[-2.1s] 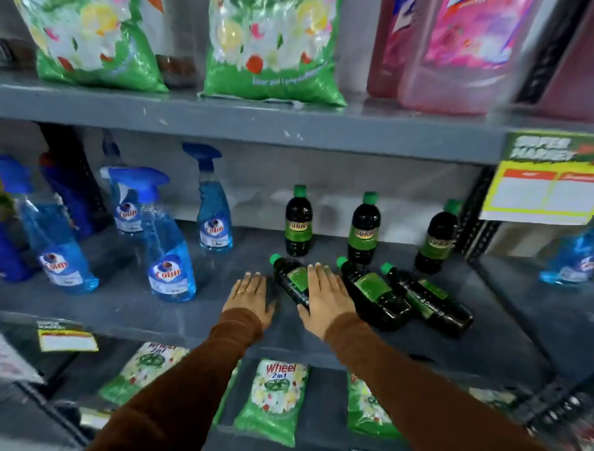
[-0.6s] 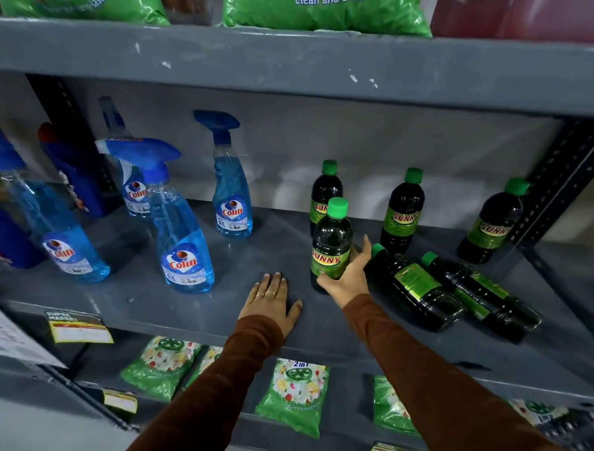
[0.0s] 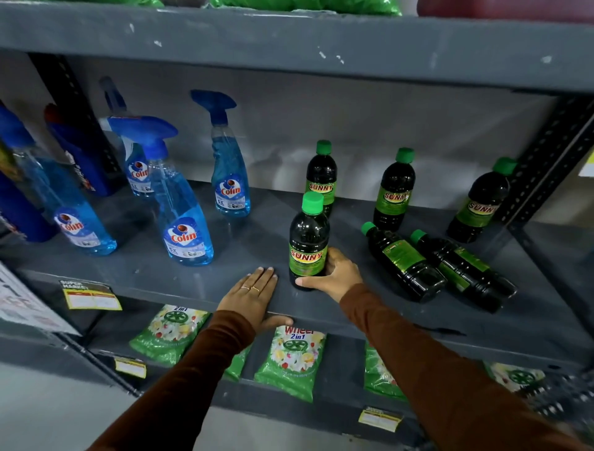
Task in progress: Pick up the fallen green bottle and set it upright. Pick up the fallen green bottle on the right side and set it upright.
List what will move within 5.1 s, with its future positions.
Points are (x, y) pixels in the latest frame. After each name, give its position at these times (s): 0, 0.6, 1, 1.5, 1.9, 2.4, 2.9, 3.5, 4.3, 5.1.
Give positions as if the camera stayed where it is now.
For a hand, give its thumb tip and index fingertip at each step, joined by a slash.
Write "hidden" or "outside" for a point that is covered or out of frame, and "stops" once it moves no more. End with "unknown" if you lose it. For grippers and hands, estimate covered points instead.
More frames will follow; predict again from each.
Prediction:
dark Sunny bottle with green cap: (309, 243) (302, 262) stops
dark Sunny bottle with green cap: (404, 263) (404, 263) (396, 255) (401, 246) (393, 247) (396, 243) (407, 260) (415, 277) stops
dark Sunny bottle with green cap: (464, 272) (464, 272) (464, 272) (464, 272) (464, 272) (464, 272) (464, 272) (464, 272) (491, 255) (503, 261)
left hand: (294, 318)/(274, 272) (294, 323)/(274, 269) (299, 321)/(275, 268) (300, 320)/(275, 269) (300, 320)/(275, 270) (300, 321)/(275, 269) (300, 320)/(273, 272) (302, 317)/(271, 276) (309, 322)/(270, 275) (307, 313)/(271, 272)
right hand: (294, 283)/(311, 257) (295, 311)/(318, 259) (393, 290)/(413, 260) (375, 270)/(409, 255) (378, 273)/(432, 250) (363, 270)/(420, 251) (387, 304)/(397, 276) (422, 313)/(433, 270) (457, 281)/(491, 272) (461, 278)/(538, 280)

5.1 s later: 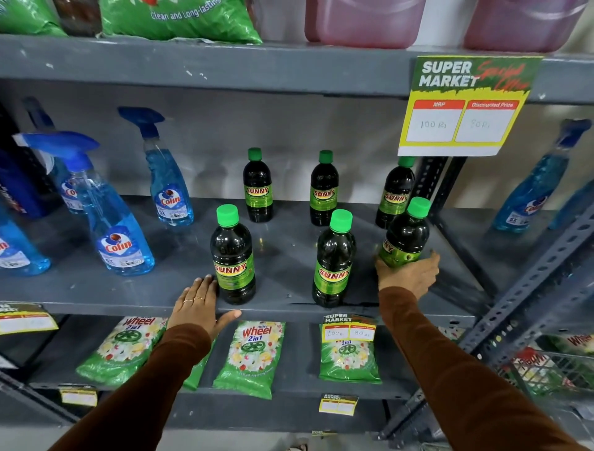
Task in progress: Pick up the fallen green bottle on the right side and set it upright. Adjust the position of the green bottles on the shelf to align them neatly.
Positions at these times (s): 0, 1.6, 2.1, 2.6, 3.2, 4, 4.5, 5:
dark Sunny bottle with green cap: (405, 241) (423, 268) (423, 268) (423, 268) (423, 268) (423, 268) hidden hidden
left hand: (239, 306)/(211, 276) (206, 269)/(207, 286) unknown
right hand: (376, 260)/(433, 254) (326, 330)/(338, 304) (244, 285)/(253, 277) (249, 292)/(254, 278) (362, 268)/(351, 277) (449, 292)/(441, 288) unknown

